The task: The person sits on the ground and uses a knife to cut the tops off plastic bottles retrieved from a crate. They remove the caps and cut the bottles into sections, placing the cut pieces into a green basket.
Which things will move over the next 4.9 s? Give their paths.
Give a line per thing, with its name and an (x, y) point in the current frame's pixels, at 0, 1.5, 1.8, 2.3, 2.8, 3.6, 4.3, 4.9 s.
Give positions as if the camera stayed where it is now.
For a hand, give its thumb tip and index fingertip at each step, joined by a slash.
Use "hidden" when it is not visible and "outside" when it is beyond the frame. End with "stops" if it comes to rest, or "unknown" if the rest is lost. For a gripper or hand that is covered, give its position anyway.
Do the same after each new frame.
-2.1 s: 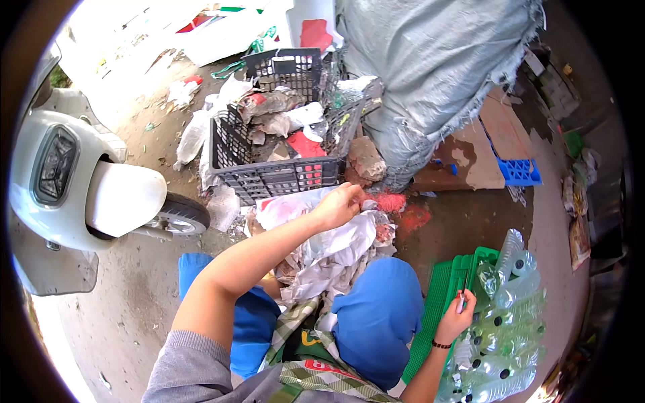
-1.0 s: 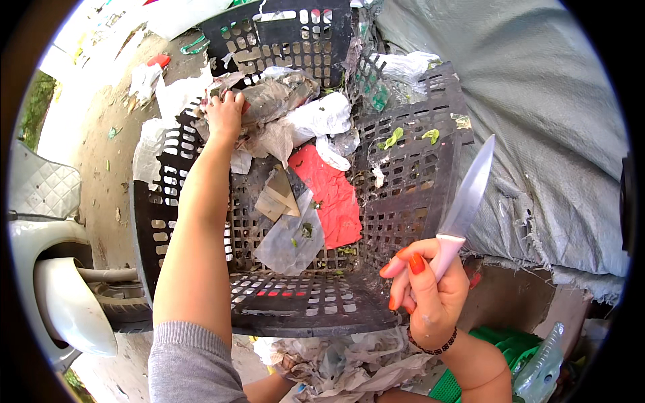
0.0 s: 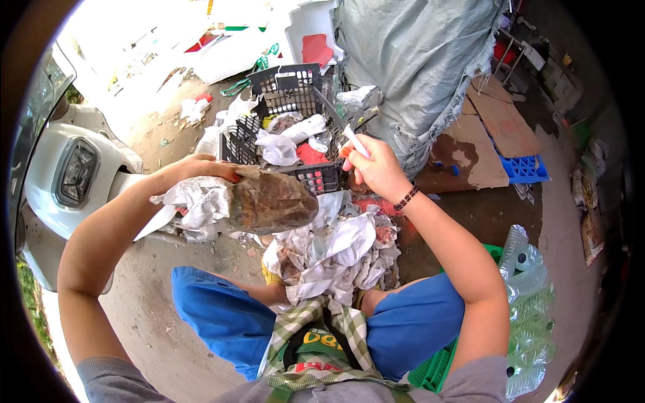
pink-handled knife: (344, 127) hidden hidden (298, 212) (299, 215) (349, 175) (341, 190) (313, 207)
large yellowish plastic bottle: (260, 201) (315, 239) (307, 232) (314, 244) (315, 259) (318, 245) (303, 223) (294, 247)
crumpled brown paper wrapping: (247, 201) (319, 256) (320, 261) (304, 260) (307, 277) (296, 245) (316, 255) (316, 255)
left hand: (228, 186)/(236, 178) (314, 252)/(309, 251) (297, 247)/(294, 250) (298, 252)/(297, 249) (318, 259)/(298, 234) (309, 253)/(301, 245) (304, 224)/(300, 211) (322, 231)/(328, 232)
right hand: (349, 155)/(345, 158) (347, 233)/(347, 239) (354, 249)/(358, 252) (304, 230)/(312, 220) (310, 234)/(318, 223) (338, 216)/(353, 219) (352, 214)/(361, 201) (325, 231)/(330, 216)

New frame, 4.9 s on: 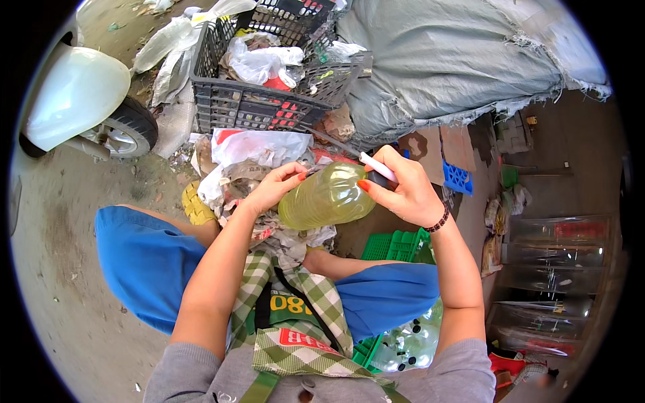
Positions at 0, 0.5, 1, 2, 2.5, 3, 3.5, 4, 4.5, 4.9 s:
pink-handled knife: (356, 154) (430, 161) (402, 167) (379, 201) (380, 200) (405, 186) (406, 183) (378, 231) (385, 221) (386, 222)
large yellowish plastic bottle: (326, 196) (364, 195) (398, 186) (365, 194) (364, 190) (392, 185) (404, 189) (377, 202) (396, 194) (399, 195)
crumpled brown paper wrapping: (252, 189) (280, 193) (352, 213) stops
left hand: (305, 176)/(309, 178) (281, 181)/(273, 172) (293, 168)/(294, 159) (354, 190)/(346, 200) (355, 181)/(347, 189) (380, 177)/(379, 184) (372, 185)/(364, 196) (377, 201)/(376, 190) (398, 199)/(402, 187) (400, 202)/(405, 189)
right hand: (365, 186)/(373, 170) (421, 190)/(430, 184) (404, 184)/(412, 181) (384, 206)/(381, 209) (383, 201)/(381, 203) (399, 191)/(402, 192) (406, 194)/(412, 200) (371, 229)/(370, 236) (376, 217)/(373, 219) (375, 217)/(374, 219)

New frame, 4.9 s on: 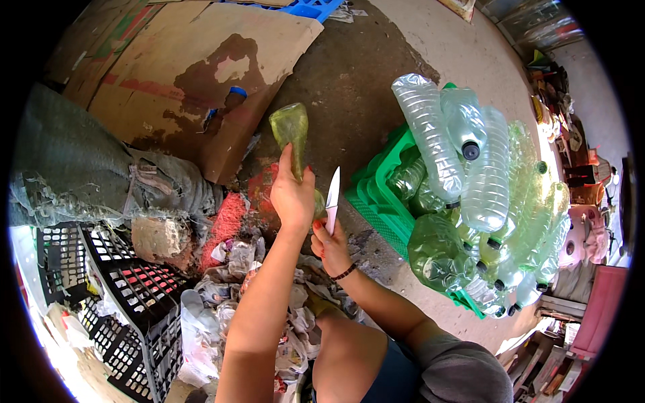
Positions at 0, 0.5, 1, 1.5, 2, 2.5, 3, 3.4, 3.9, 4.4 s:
pink-handled knife: (333, 203) (334, 201) (336, 200) (336, 200) (334, 204) (340, 204) (338, 229) (347, 288) (385, 286) (505, 283)
large yellowish plastic bottle: (296, 161) (292, 162) (285, 171) (287, 160) (288, 169) (284, 163) (281, 214) (278, 265) (243, 249) (346, 256)
left hand: (307, 172)/(288, 148) (309, 171)/(286, 151) (303, 179)/(284, 179) (308, 176)/(277, 167) (299, 183)/(293, 182) (308, 189)/(275, 176) (260, 264)/(252, 252) (232, 317)/(232, 290) (282, 322)/(246, 278) (241, 225)/(238, 174)
right hand: (316, 224)/(319, 223) (319, 222)/(320, 222) (323, 223)/(325, 222) (322, 223)/(323, 224) (321, 228)/(321, 226) (328, 227)/(328, 227) (331, 255)/(332, 252) (350, 306)/(365, 297) (352, 338)/(344, 319) (464, 340)/(452, 331)

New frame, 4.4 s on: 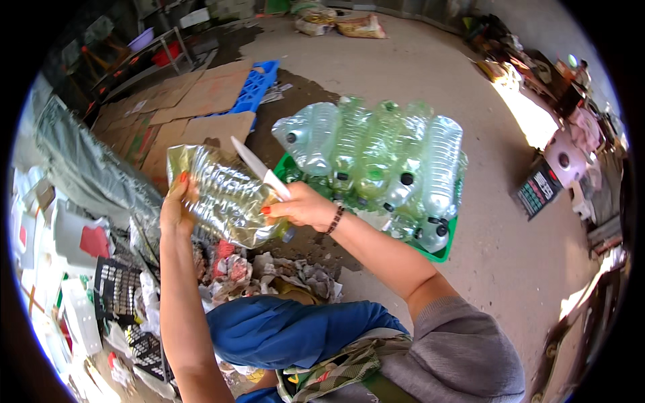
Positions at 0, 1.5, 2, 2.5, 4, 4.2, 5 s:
pink-handled knife: (262, 171) (463, 147) (480, 133) (323, 141) (233, 229) (221, 234) (176, 329)
large yellowish plastic bottle: (225, 196) (441, 139) (427, 159) stops
white plastic bag: (151, 308) (151, 308) (151, 308) (151, 308) (161, 305) (137, 316) (229, 358)
slim green plastic bottle: hidden hidden hidden hidden (159, 299) (138, 311) (218, 351)
left hand: (184, 180)/(187, 174) (238, 187)/(247, 182) (218, 196)/(225, 191) (176, 265)/(178, 258) (152, 304)/(158, 304) (128, 316)/(135, 312) (210, 340)/(213, 341)
right hand: (268, 212)/(269, 214) (459, 160)/(461, 171) (473, 142)/(470, 142) (334, 166)/(333, 170) (239, 237)/(243, 243) (229, 242)/(232, 248) (193, 326)/(191, 328)

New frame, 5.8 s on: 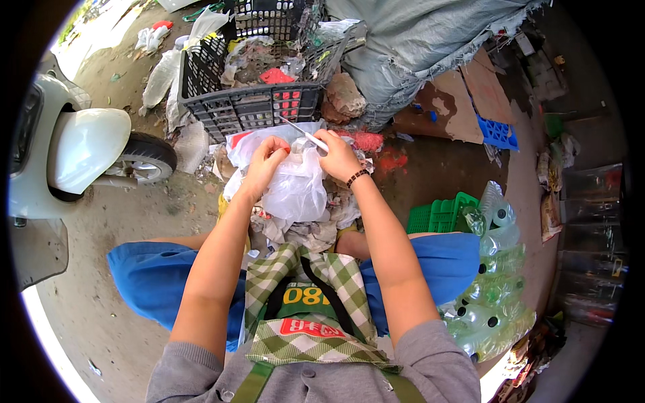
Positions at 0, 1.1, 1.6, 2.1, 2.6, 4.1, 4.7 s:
pink-handled knife: (305, 134) (318, 133) (321, 136) (315, 144) (315, 146) (315, 154) (306, 183)
white plastic bag: (295, 183) (304, 191) (306, 201) (309, 209) (303, 210) (297, 210) (287, 222)
left hand: (284, 152)/(286, 151) (311, 162)/(306, 141) (309, 174)/(305, 159) (304, 169)/(294, 156) (283, 171)/(286, 160) (291, 168)/(288, 154) (282, 169)/(277, 152)
right hand: (312, 157)/(315, 142) (319, 153)/(326, 151) (324, 156)/(329, 156) (312, 160)/(314, 159) (311, 163)/(315, 166) (312, 161)/(315, 163) (301, 193)/(302, 198)

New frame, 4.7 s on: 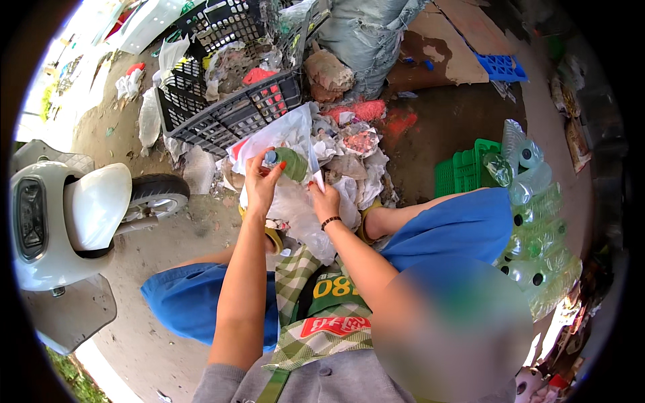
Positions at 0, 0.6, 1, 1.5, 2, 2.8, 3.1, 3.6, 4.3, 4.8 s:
pink-handled knife: (315, 171) (289, 141) (309, 136) (293, 128) (369, 100) outside outside outside (404, 28) (414, 104)
white plastic bag: (302, 217) (326, 214) (321, 221) (316, 221) (323, 219) (329, 212) stops
slim green plastic bottle: (288, 163) (305, 159) (317, 162) (284, 163) (297, 159) (344, 73) (322, 82) (278, 94) (402, 89) (418, 123)
white paper wrapping: hidden hidden hidden (302, 127) (303, 157) (315, 151) (330, 139) (330, 118) (265, 158) hidden
left hand: (284, 166)/(275, 150) (303, 180)/(300, 165) (322, 175)/(293, 148) (323, 160)/(295, 139) (300, 163)/(291, 154) (278, 161)/(256, 142) (314, 155)/(309, 126) (340, 150)/(342, 144) (270, 163)/(265, 161) (376, 133)/(377, 134)
right hand: (314, 182)/(316, 187) (304, 148)/(315, 137) (320, 146)/(333, 138) (307, 140)/(323, 131) (338, 107)/(362, 111) outside outside/(401, 8) (296, 32)/(321, 33) (415, 57)/(429, 53) (416, 124)/(425, 120)

